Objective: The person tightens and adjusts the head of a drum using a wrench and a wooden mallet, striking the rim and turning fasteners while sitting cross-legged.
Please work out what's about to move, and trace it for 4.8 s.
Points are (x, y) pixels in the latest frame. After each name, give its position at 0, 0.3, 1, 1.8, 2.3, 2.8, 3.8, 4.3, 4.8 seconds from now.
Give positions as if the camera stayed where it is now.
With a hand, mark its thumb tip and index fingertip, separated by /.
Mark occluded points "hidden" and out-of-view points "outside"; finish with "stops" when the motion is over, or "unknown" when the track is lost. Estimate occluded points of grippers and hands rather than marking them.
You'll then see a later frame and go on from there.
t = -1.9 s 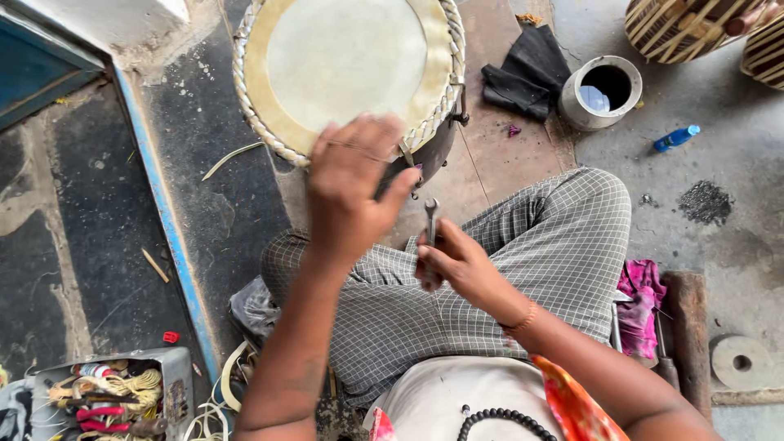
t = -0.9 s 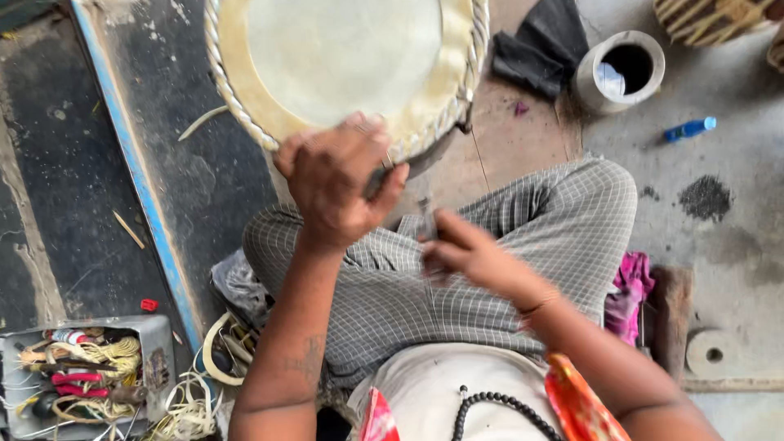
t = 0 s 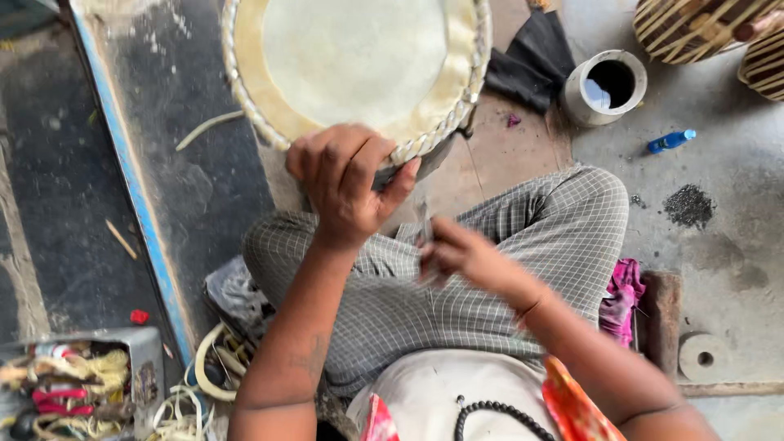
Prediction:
black drum with cream head: (355, 59) (355, 60) (354, 57) (348, 76) (349, 67) (361, 53) (353, 59) (351, 54) (345, 63)
small steel wrench: (428, 239) hidden hidden (434, 215) (383, 235) (433, 220) (389, 253) (428, 206) (425, 211)
left hand: (419, 167)/(389, 150) (421, 171)/(392, 154) (420, 169)/(393, 155) (415, 181)/(388, 169) (417, 171)/(385, 155) (416, 165)/(389, 148) (418, 162)/(384, 146) (419, 170)/(389, 155) (408, 174)/(377, 165)
right hand: (430, 245)/(420, 246) (373, 220)/(355, 221) (394, 228)/(380, 228) (433, 220)/(438, 232) (378, 227)/(362, 223) (431, 219)/(433, 232) (393, 241)/(382, 242) (444, 211)/(440, 225) (355, 220)/(343, 216)

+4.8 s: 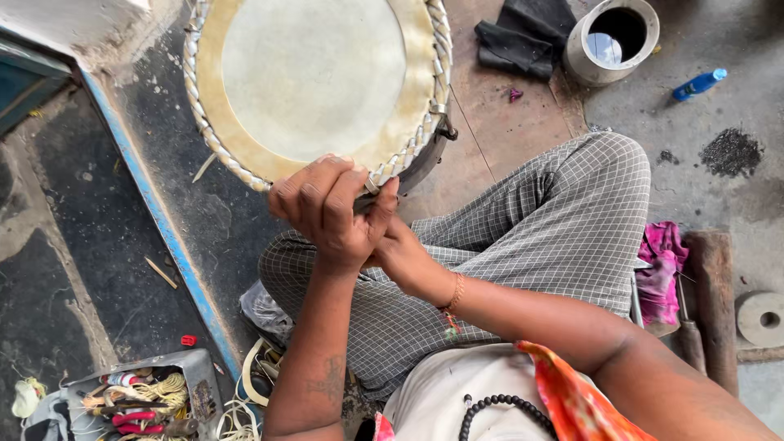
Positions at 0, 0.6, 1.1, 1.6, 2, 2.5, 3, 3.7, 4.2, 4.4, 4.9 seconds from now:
black drum with cream head: (318, 83) (324, 79) (319, 88) (327, 82) (322, 86) (318, 85) (324, 76) (328, 75) (366, 88) (397, 107) (415, 50)
small steel wrench: (432, 210) (431, 214) (384, 247) (440, 222) (386, 241) (435, 212) (384, 244) (398, 206) (499, 308) (528, 320) (528, 320)
wooden mallet club: (713, 306) (713, 306) (713, 306) (713, 306) (713, 306) (713, 306) (713, 306) (713, 306) (713, 306) (713, 306) (766, 351)
left hand: (398, 183)/(365, 179) (407, 189)/(376, 181) (400, 183)/(369, 179) (401, 182)/(371, 171) (397, 182)/(367, 178) (405, 178)/(373, 171) (404, 176)/(373, 171) (402, 182)/(370, 179) (365, 165)/(323, 152) (344, 162)/(299, 147) (432, 164)/(393, 147)
right hand: (361, 228)/(350, 225) (430, 221)/(439, 230) (383, 244)/(374, 241) (443, 222)/(444, 240) (376, 248)/(374, 240) (442, 213)/(448, 230) (382, 224)/(370, 218) (378, 227)/(370, 229) (501, 318)/(508, 309) (624, 311)/(618, 288) (737, 359)/(768, 345)

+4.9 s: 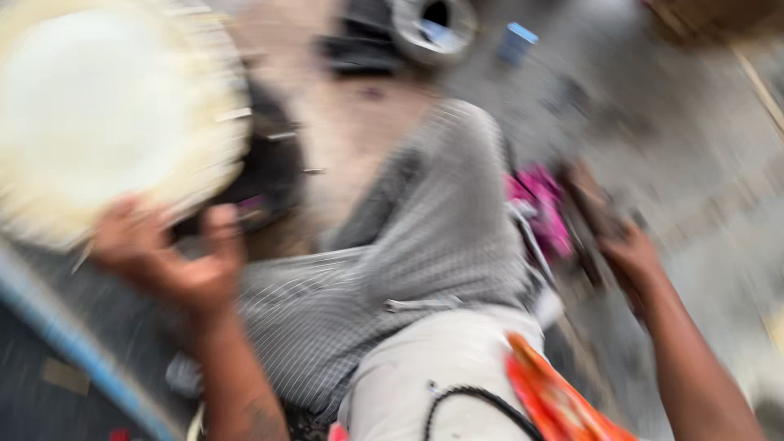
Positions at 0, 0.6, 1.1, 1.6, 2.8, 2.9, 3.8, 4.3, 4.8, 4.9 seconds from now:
black drum with cream head: (129, 123) (41, 150) outside (3, 163) outside outside (14, 173) (13, 190) outside outside
wooden mallet club: (609, 227) (254, 159) (54, 201) outside (144, 39) outside outside outside (507, 108) (560, 161)
left hand: (219, 214)/(165, 217) (196, 216)/(192, 221) (167, 218)/(169, 222) (173, 213)/(172, 221) (177, 246)/(172, 249) (173, 251)/(165, 251) (187, 242)/(182, 247) (176, 250)/(168, 243) (94, 342)/outside (112, 305)/outside
right hand: (595, 244)/(610, 222) (394, 249)/(369, 146) (251, 265)/(203, 79) (214, 320)/(71, 245) (150, 45)/outside outside outside outside (523, 116)/(534, 70) (553, 148)/(569, 129)

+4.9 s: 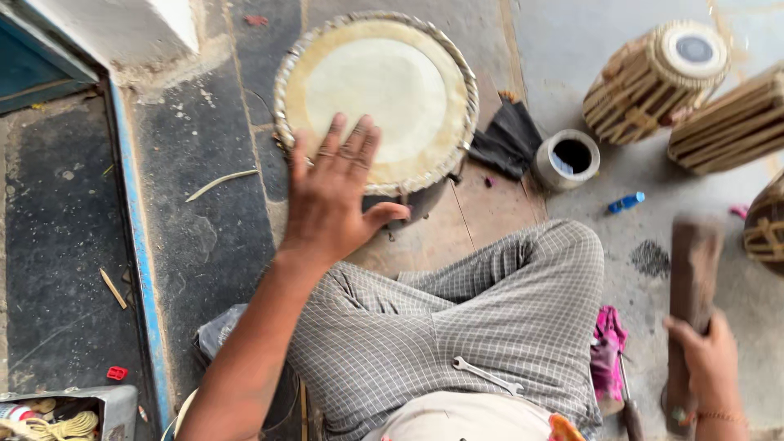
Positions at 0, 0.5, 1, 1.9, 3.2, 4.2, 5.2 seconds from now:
black drum with cream head: (377, 115) (379, 99) (379, 103) (405, 116) hidden (380, 106) (386, 106)
small steel wrench: (486, 376) (486, 376) (486, 376) (486, 376) (470, 340) (443, 232) (454, 259)
wooden mallet club: (691, 318) (645, 347) stops
left hand: (402, 207)/(371, 119) (412, 181)/(390, 122) (484, 161)/(483, 101) (469, 178)/(469, 135) unknown
right hand: (667, 318)/(685, 312) (587, 258)/(602, 242) (429, 195)/(444, 189) (422, 214)/(435, 201) (472, 360)/(476, 341) (443, 241)/(447, 254) (454, 258)/(454, 281)

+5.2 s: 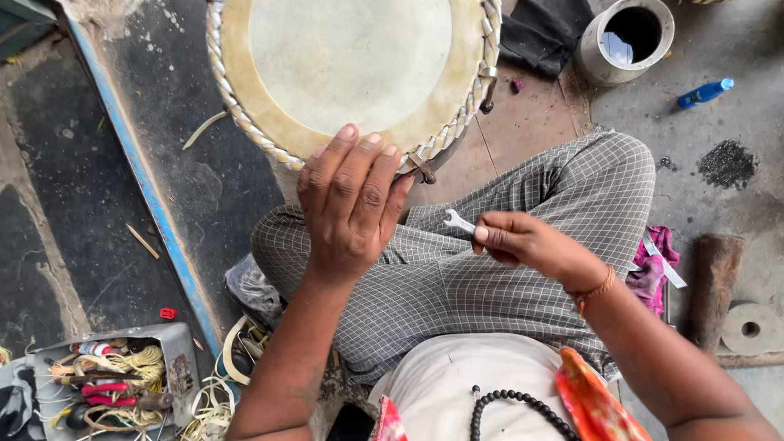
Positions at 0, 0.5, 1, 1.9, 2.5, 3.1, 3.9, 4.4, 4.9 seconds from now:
black drum with cream head: (353, 61) (340, 69) (342, 68) (344, 75) (342, 67) (347, 68) (351, 72) (346, 62) (345, 67)
small steel wrench: (475, 230) (433, 239) (445, 208) (453, 198) (436, 227) (420, 256) (449, 247) (441, 213) (429, 262)
left hand: (411, 179)/(395, 152) (380, 191)/(355, 163) (433, 175)/(414, 157) (426, 173)/(408, 162) (425, 175)/(404, 160) (418, 170)/(404, 162) (417, 171)/(400, 162) (426, 176)/(411, 163) (421, 174)/(407, 166)
right hand: (476, 229)/(478, 252) (426, 239)/(422, 247) (442, 212)/(437, 225) (457, 202)/(458, 221) (394, 213)/(376, 211) (420, 249)/(414, 255) (445, 249)/(444, 257) (435, 217)/(431, 224) (426, 264)/(423, 271)

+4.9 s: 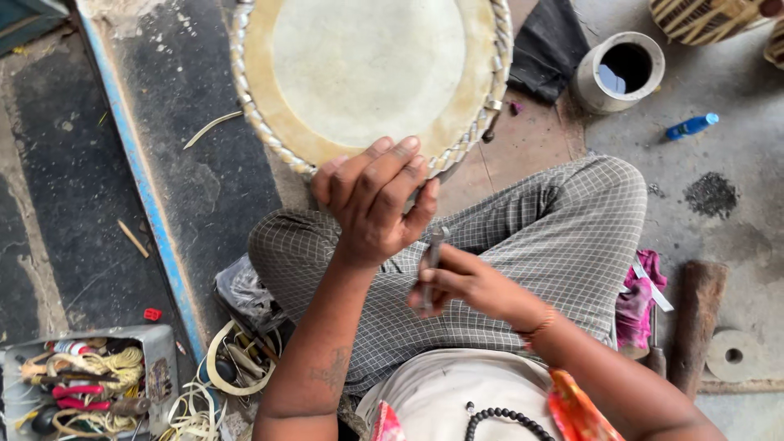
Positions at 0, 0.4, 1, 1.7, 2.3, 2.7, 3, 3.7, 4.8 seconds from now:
small steel wrench: (430, 267) (436, 249) (445, 227) (449, 235) (453, 243) (402, 261) (418, 254) (455, 238) (442, 234)
right hand: (426, 269)/(421, 276) (404, 230)/(386, 221) (446, 231)/(441, 241) (400, 249)/(391, 234) (446, 252)/(455, 263) (403, 255)/(395, 251) (396, 228)/(386, 217) (459, 241)/(462, 259) (436, 235)/(430, 244)

